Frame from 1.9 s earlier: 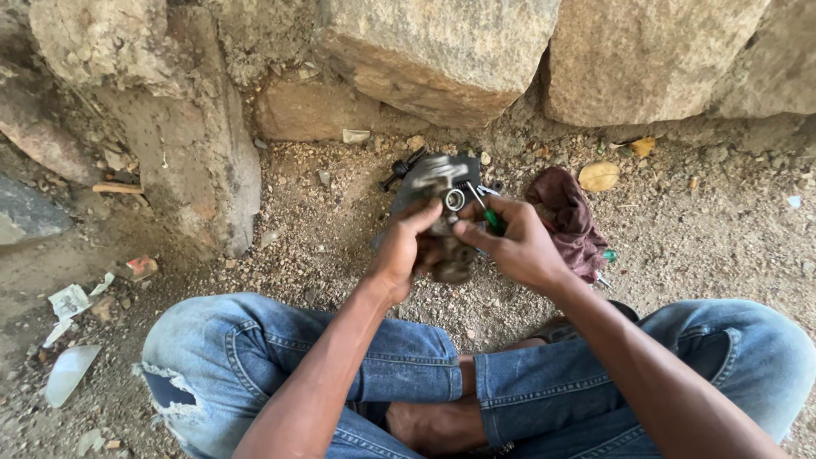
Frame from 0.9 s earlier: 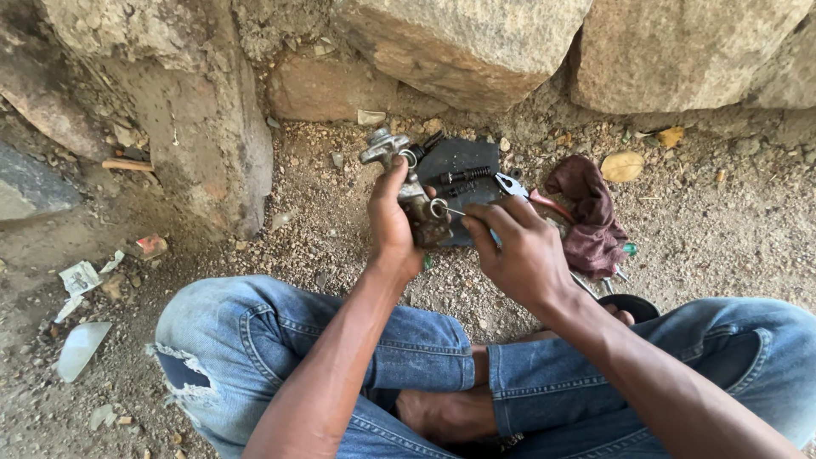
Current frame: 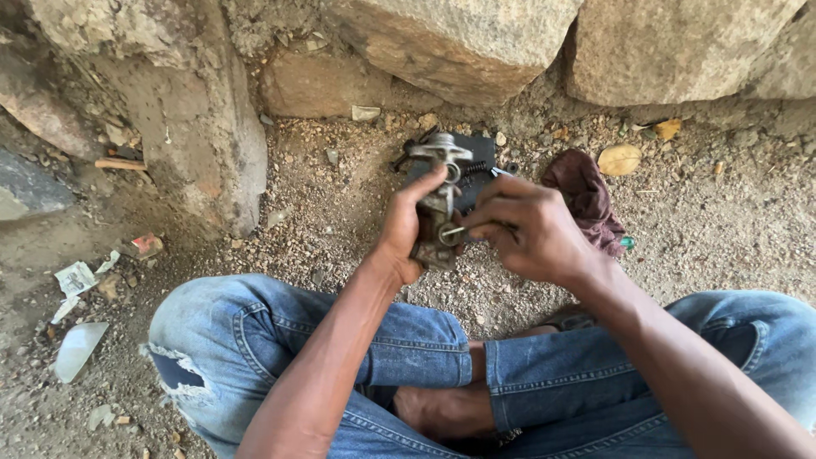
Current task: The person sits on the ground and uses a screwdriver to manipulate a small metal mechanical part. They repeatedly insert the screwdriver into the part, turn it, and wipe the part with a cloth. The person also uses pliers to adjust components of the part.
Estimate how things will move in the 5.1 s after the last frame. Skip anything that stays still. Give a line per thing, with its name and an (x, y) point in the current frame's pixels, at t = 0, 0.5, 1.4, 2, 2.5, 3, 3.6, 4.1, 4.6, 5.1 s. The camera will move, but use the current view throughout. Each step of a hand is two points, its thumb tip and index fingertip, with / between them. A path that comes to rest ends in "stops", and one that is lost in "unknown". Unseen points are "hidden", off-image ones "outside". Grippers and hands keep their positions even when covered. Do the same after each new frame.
metal brake master cylinder: (437, 200) (419, 193) (431, 194) (428, 198) (416, 185) (415, 184) (413, 183) (419, 184) (409, 181) (415, 182)
green-handled screwdriver: (474, 226) (498, 217) (494, 197) (483, 212) (492, 231) (489, 235) (489, 224) (495, 220) stops
left hand: (439, 171)/(455, 193) (401, 164)/(431, 172) (419, 165)/(448, 173) (430, 175)/(435, 170) (430, 183)/(429, 165) (434, 190)/(429, 166) (430, 187)/(426, 169) (436, 194)/(432, 171) (426, 187)/(422, 168) (434, 189)/(427, 165)
right hand: (478, 229)/(468, 221) (470, 214)/(496, 209) (474, 204)/(492, 183) (458, 230)/(477, 204) (473, 225)/(483, 219) (467, 229)/(483, 225) (469, 229)/(480, 224) (467, 225)/(489, 222) (464, 222)/(480, 219) (468, 227)/(490, 224)

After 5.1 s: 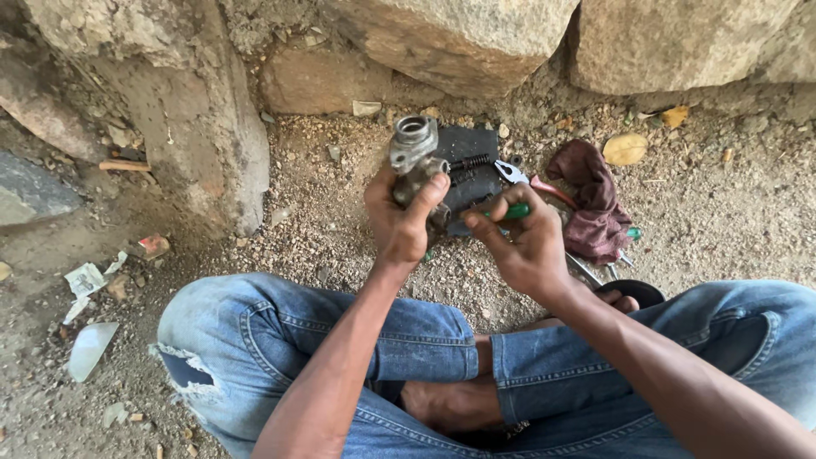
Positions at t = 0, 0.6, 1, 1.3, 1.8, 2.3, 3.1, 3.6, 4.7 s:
metal brake master cylinder: (418, 176) (414, 172) (422, 170) (431, 167) (428, 174) (431, 175) (430, 181) (393, 174) (393, 179)
green-handled screwdriver: (500, 213) (501, 212) (498, 216) (491, 234) (484, 230) (493, 230) (481, 237) (435, 237) (431, 234)
left hand: (437, 183)/(429, 159) (434, 174)/(426, 157) (430, 177)/(429, 158) (437, 175)/(434, 162) (437, 175)/(432, 164) (442, 175)/(435, 169) (441, 176)/(433, 175) (397, 176)/(383, 181) (405, 173)/(394, 193)
right hand: (472, 221)/(494, 217) (483, 214)/(501, 215) (480, 222)/(481, 209) (477, 234)/(470, 226) (476, 232)/(467, 228) (478, 231)/(475, 229) (465, 240)/(461, 237) (426, 234)/(423, 235) (429, 233)/(418, 228)

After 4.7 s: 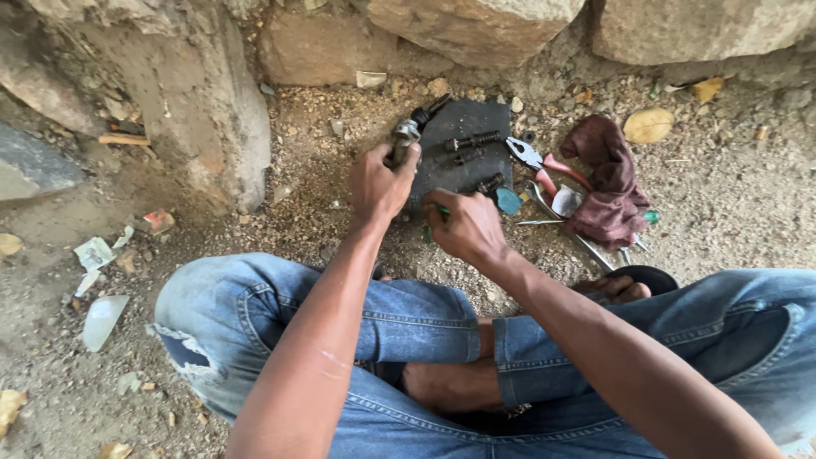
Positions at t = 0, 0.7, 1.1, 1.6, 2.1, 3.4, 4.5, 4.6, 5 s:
metal brake master cylinder: (402, 153) (407, 151) (409, 150) (408, 149) (406, 149) (406, 149) (402, 145) (396, 141) (432, 172)
green-handled screwdriver: (440, 210) (449, 211) (448, 210) (445, 203) hidden (445, 216) (450, 207) (456, 193) (478, 215)
left hand: (414, 147)/(402, 167) (418, 146)/(408, 164) (420, 146)/(410, 163) (418, 147)/(408, 165) (418, 148)/(408, 164) (420, 147)/(408, 164) (415, 134)/(409, 141) (410, 127)/(403, 124) (435, 135)/(445, 144)
right hand: (438, 210)/(427, 205) (437, 207)/(425, 205) (438, 210)/(428, 207) (444, 211)/(433, 204) (437, 206)/(427, 201) (438, 216)/(428, 212) (438, 207)/(424, 202) (450, 196)/(435, 185) (467, 215)/(461, 210)

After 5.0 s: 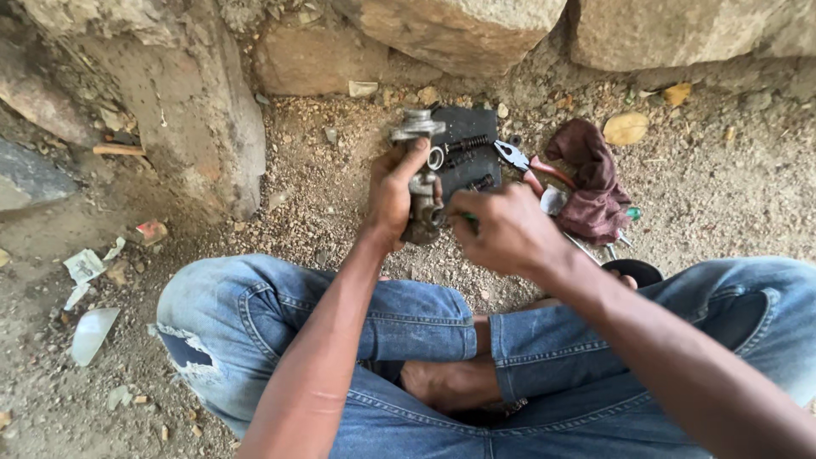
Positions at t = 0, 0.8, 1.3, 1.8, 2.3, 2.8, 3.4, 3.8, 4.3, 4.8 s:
metal brake master cylinder: (422, 179) (434, 158) (460, 179) (452, 154) (411, 157) (413, 172) (373, 151) (383, 156) (428, 177) (426, 177)
green-handled screwdriver: (468, 218) hidden hidden hidden (444, 201) (446, 205) (496, 179) (470, 195) (489, 193) (488, 212)
left hand: (424, 142)/(434, 151) (452, 166)/(447, 151) (480, 200)/(470, 165) (470, 173)/(461, 155) (426, 142)/(423, 140) (421, 143)/(425, 149) (348, 114)/(392, 117) (359, 118)/(404, 118) (405, 136)/(452, 147) (399, 142)/(435, 133)
right hand: (458, 218)/(452, 214) (454, 219)/(451, 217) (470, 218)/(464, 208) (463, 213)/(458, 197) (452, 202)/(464, 202) (454, 210)/(461, 203) (516, 175)/(507, 197) (480, 208)/(474, 190) (471, 197)/(483, 180) (473, 202)/(489, 198)

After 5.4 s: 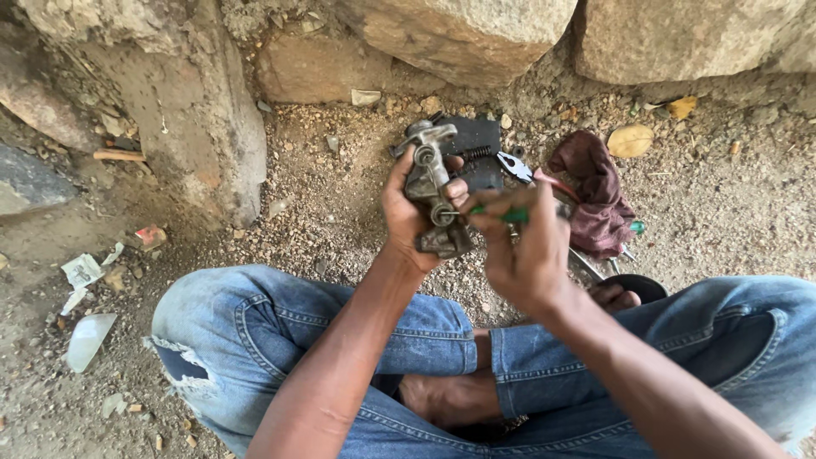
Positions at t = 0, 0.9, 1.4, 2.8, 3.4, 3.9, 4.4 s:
metal brake master cylinder: (431, 189) (452, 199) (451, 197) (429, 184) (426, 182) (433, 184) (438, 198)
green-handled screwdriver: (495, 213) (501, 194) (498, 201) (498, 205) (492, 207) (488, 213) (485, 219)
left hand: (407, 150)/(442, 142) (449, 155)/(475, 151) (452, 155)/(477, 171) (418, 136)/(433, 148) (418, 143)/(430, 143) (439, 160)/(445, 158) (456, 167)/(466, 171)
right hand: (487, 204)/(497, 202) (492, 200)/(502, 190) (500, 201)/(507, 193) (478, 209)/(512, 213) (475, 209)/(501, 217) (475, 214)/(481, 215) (475, 231)/(489, 227)

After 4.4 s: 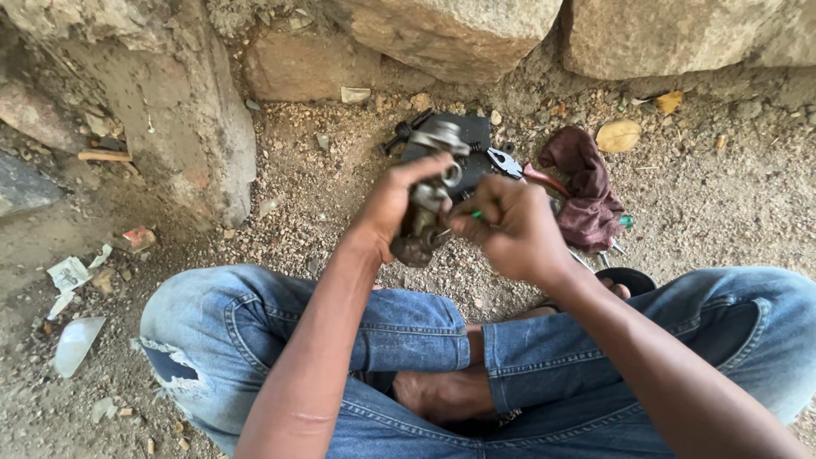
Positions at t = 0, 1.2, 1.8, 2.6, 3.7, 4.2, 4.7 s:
metal brake master cylinder: (428, 195) (409, 186) (396, 188) (446, 206) (409, 185) stops
green-handled screwdriver: (476, 215) (485, 208) (451, 224) hidden (480, 211) (483, 210) (469, 212)
left hand: (446, 164)/(456, 167) (394, 146)/(418, 151) (366, 158)/(402, 165) (457, 175)/(467, 169) (389, 145)/(414, 151) stops
right hand: (466, 227)/(480, 223) (471, 217)/(483, 227) (453, 232)/(450, 232) (481, 237)/(473, 241) (463, 210)/(459, 205) (462, 208)/(474, 196) (468, 215)/(479, 229)

